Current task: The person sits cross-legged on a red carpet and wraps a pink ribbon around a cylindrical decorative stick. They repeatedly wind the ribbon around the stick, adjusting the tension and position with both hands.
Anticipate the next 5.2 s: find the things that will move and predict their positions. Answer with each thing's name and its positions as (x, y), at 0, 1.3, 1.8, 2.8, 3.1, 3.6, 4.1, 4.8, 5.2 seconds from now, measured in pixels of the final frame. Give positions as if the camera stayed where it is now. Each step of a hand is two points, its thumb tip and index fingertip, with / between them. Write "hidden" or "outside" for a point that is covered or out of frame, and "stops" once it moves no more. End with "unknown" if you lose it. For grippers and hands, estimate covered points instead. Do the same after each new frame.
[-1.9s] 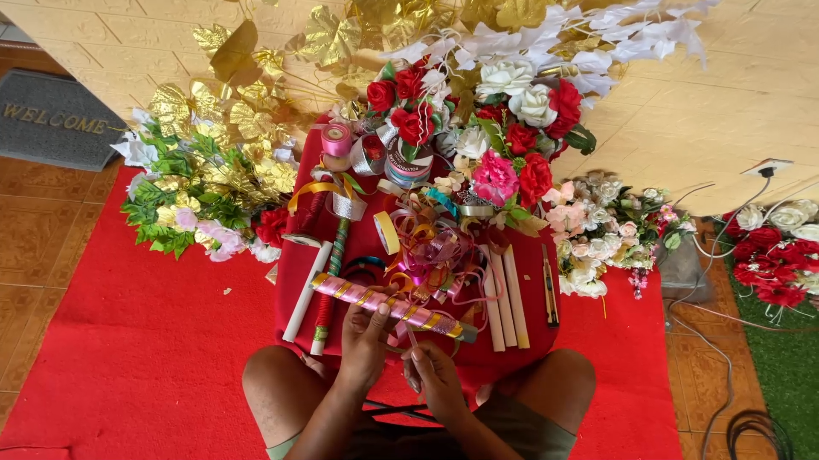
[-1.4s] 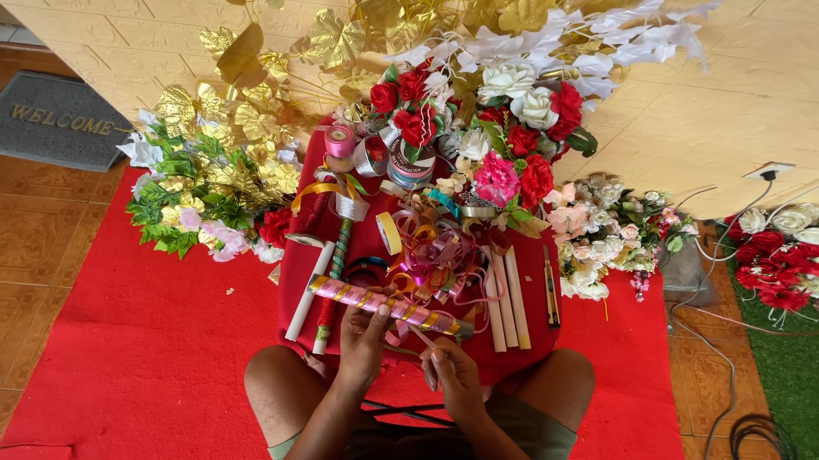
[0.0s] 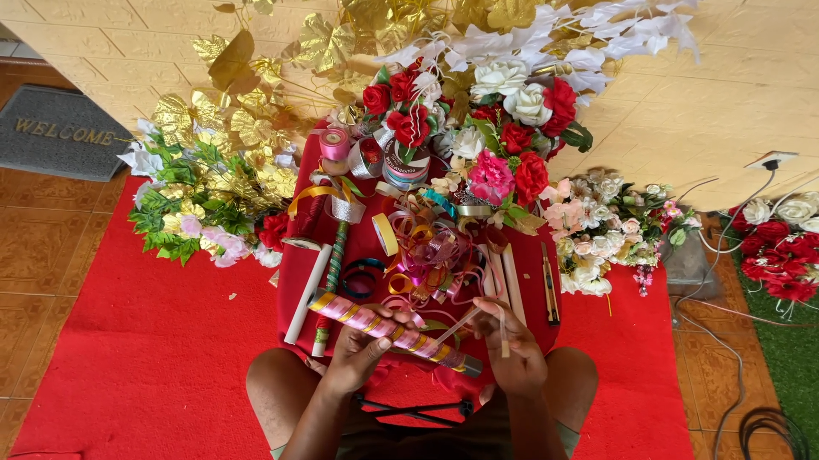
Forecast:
thin pale pink ribbon strip: (466, 319) (454, 376) (452, 377) (462, 340) (459, 341) (458, 330) (449, 321) (437, 323) (423, 333)
left hand: (388, 339)/(393, 317) (400, 341)/(409, 327) (405, 341)/(405, 327) (396, 337)/(413, 329) (397, 330)/(414, 329) (402, 333)/(416, 330) (404, 336)/(415, 334) (401, 335)/(418, 329) (398, 327)/(410, 320)
right hand: (514, 338)/(482, 303) (453, 367)/(453, 358) (447, 369)/(450, 360) (462, 353)/(473, 329) (470, 351)/(464, 334) (474, 330)/(471, 316) (460, 310)/(459, 292) (437, 317)/(435, 303) (421, 336)/(418, 323)

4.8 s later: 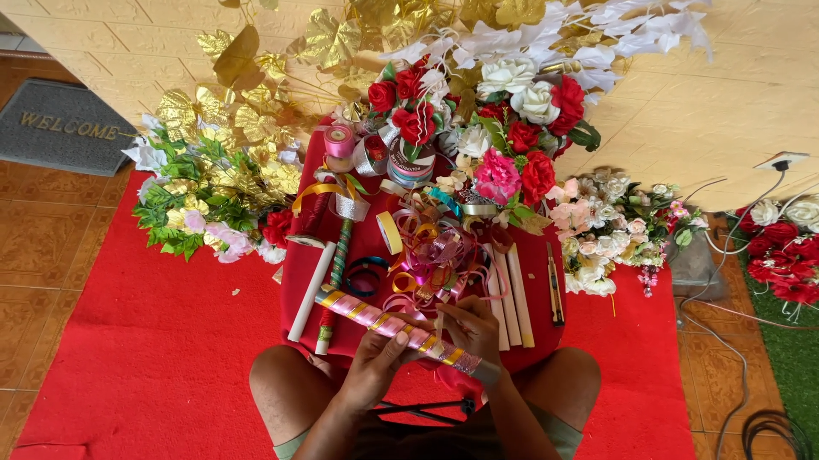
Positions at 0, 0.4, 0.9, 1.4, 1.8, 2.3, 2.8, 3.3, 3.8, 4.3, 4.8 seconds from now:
pink and gold striped stick: (406, 333) (404, 329) (391, 314) (386, 312) (384, 319) (387, 324) (391, 329) (387, 341) (386, 340) (391, 333) (388, 328)
thin pale pink ribbon strip: (440, 323) (427, 332) (410, 344) (415, 352) (419, 348) (434, 361) (450, 323) (444, 322) (440, 326) hidden hidden
left hand: (405, 335)/(421, 329) (402, 327)/(414, 320) (390, 313)/(402, 308) (387, 312)/(394, 309) (391, 321)/(404, 312) (398, 331)/(403, 314) (403, 337)/(410, 322) (398, 352)/(406, 333) (400, 356)/(404, 310) (414, 346)/(417, 326) (426, 350)/(406, 305)
right hand: (440, 316)/(439, 302) (424, 336)/(421, 322) (406, 354)/(403, 353) (412, 360)/(406, 360) (419, 365)/(411, 363) (442, 355)/(428, 350) (448, 347)/(433, 332) (444, 352)/(433, 334) (438, 361)/(433, 333) (435, 358)/(433, 329) (430, 358)/(426, 334)

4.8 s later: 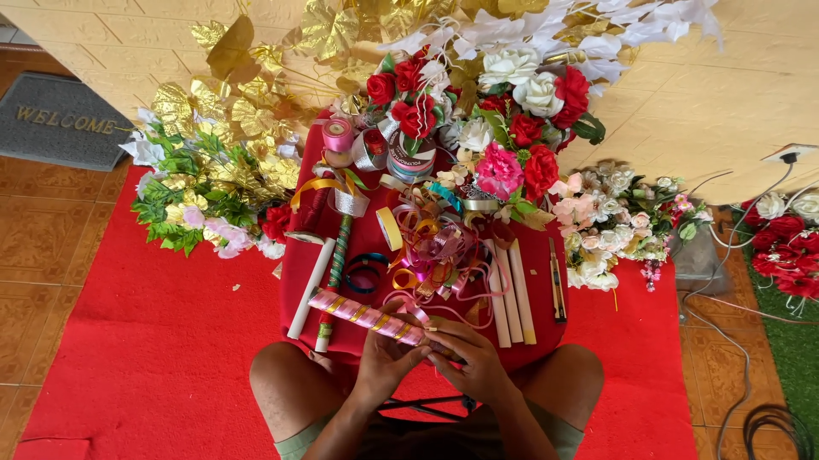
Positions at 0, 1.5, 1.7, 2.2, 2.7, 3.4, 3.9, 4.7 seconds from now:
left hand: (426, 348)/(406, 302) (418, 351)/(407, 310) (418, 350)/(404, 308) (418, 341)/(404, 300) (419, 340)/(404, 300) (416, 335)/(407, 308) (415, 341)/(406, 309) (404, 340)/(407, 303)
right hand: (430, 356)/(427, 331) (436, 362)/(434, 334) (433, 362)/(434, 334) (433, 353)/(437, 330) (431, 351)/(435, 330) (428, 351)/(430, 334) (440, 354)/(425, 349) (434, 352)/(423, 347)

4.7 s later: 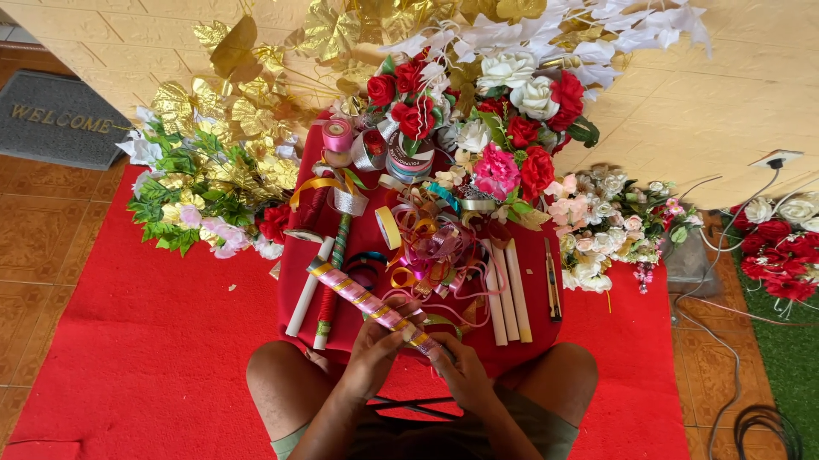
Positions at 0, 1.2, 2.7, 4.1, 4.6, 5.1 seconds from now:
pink and gold striped stick: (381, 313) (498, 279) (454, 363) (401, 429) stops
left hand: (402, 336)/(405, 300) (400, 380)/(424, 370) (372, 421)/(384, 391) outside/(400, 410) outside/(401, 419) (409, 454)/(407, 414)
right hand: (431, 349)/(420, 345) (454, 339)/(455, 313) (461, 431)/(452, 414) outside/(442, 441) stops

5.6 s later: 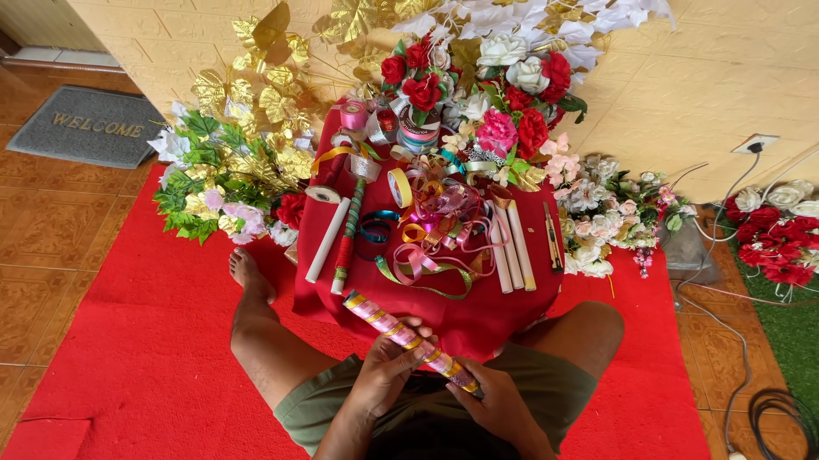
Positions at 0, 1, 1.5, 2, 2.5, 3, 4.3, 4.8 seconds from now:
left hand: (424, 350)/(420, 323) (420, 355)/(427, 328) (423, 352)/(426, 332) (415, 348)/(424, 319) (433, 355)/(431, 326) (431, 356)/(431, 334) (422, 344)/(428, 338) (423, 345)/(428, 340)

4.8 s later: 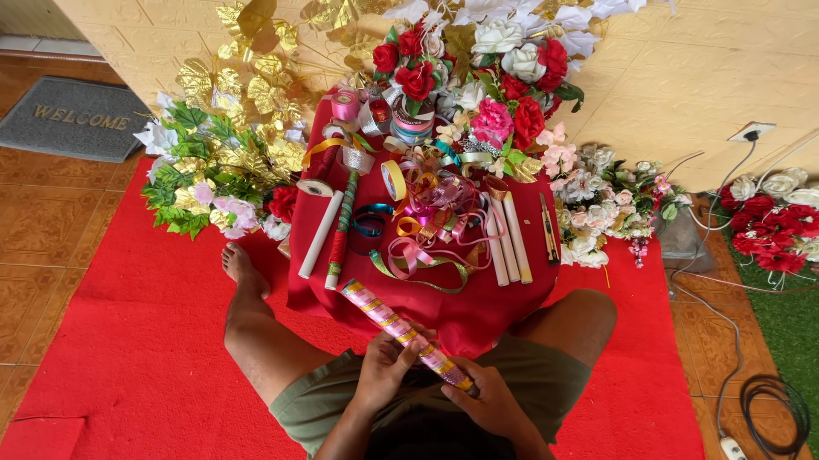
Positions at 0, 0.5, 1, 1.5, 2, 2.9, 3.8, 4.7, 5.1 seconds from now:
pink and gold striped stick: (408, 336) (409, 335) (436, 307) (441, 283) (432, 214) (430, 208) (432, 205) (423, 208) (397, 212)
left hand: (419, 343)/(423, 337) (415, 339)/(424, 332) (411, 312)/(399, 285) (414, 263)/(432, 244) (401, 228)/(413, 207) (403, 206)/(396, 214) (403, 202)/(400, 199) (425, 226)/(428, 188) (402, 217)/(406, 198)
right hand: (444, 387)/(441, 364) (444, 386)/(441, 361) (469, 354)/(468, 337) (477, 308)/(469, 297) (502, 166)/(474, 190) (500, 178)/(488, 198) (482, 190)/(482, 190) (489, 182)/(478, 190) (492, 181)/(475, 175)

